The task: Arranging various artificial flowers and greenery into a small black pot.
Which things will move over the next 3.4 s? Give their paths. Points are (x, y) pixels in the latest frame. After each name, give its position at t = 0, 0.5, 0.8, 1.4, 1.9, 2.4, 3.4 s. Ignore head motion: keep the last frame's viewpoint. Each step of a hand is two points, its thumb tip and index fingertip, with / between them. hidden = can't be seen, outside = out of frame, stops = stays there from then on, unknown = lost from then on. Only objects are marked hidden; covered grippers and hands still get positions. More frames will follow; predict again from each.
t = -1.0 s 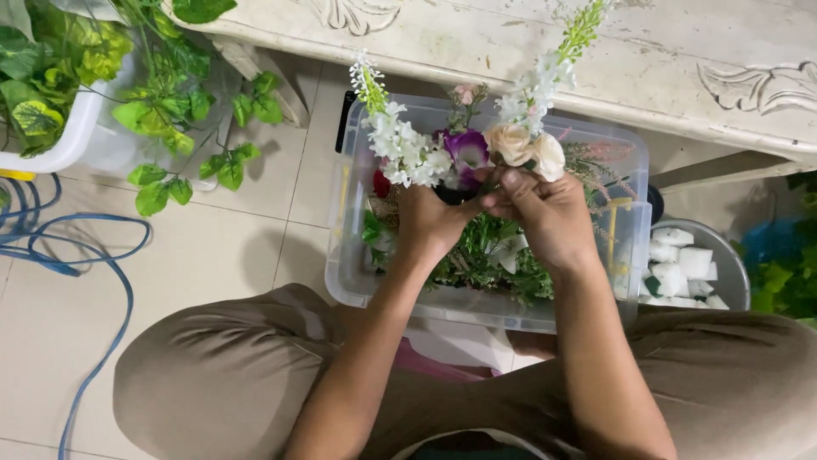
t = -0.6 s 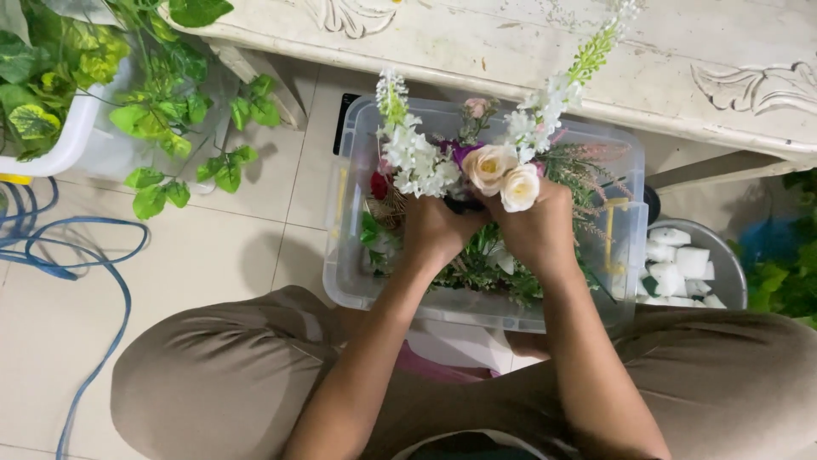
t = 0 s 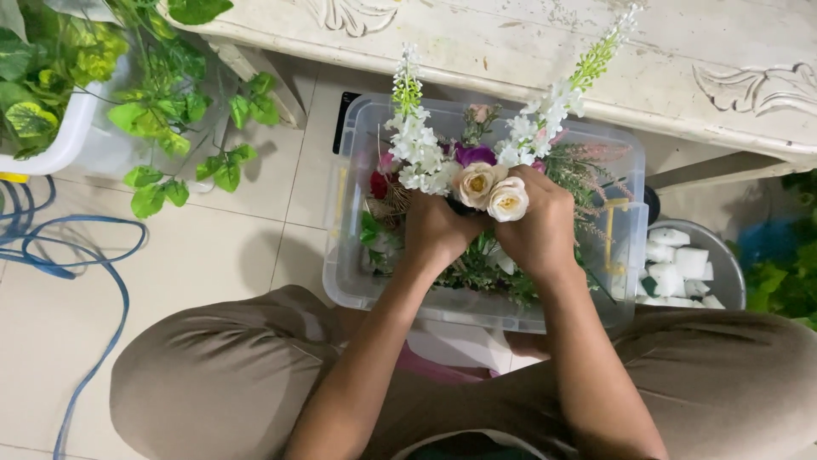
small black pot with white and purple flowers: (465, 183) (465, 181) (467, 180) (468, 185) (467, 176) (466, 178) (454, 150)
sprig of two cream roses: (492, 193) (477, 202) (481, 202) (485, 192) (478, 206) (477, 196) (461, 177)
left hand: (490, 213)/(471, 180) (481, 213)/(466, 188) (481, 215)/(467, 195) (480, 215)/(466, 205) (468, 215)/(460, 221) (480, 213)/(463, 220) (480, 189)/(468, 177)
right hand: (494, 179)/(496, 197) (479, 188)/(477, 195) (481, 190)/(485, 202) (476, 185)/(481, 195) (481, 192)/(482, 184) (474, 200)/(491, 197) (489, 185)/(511, 144)

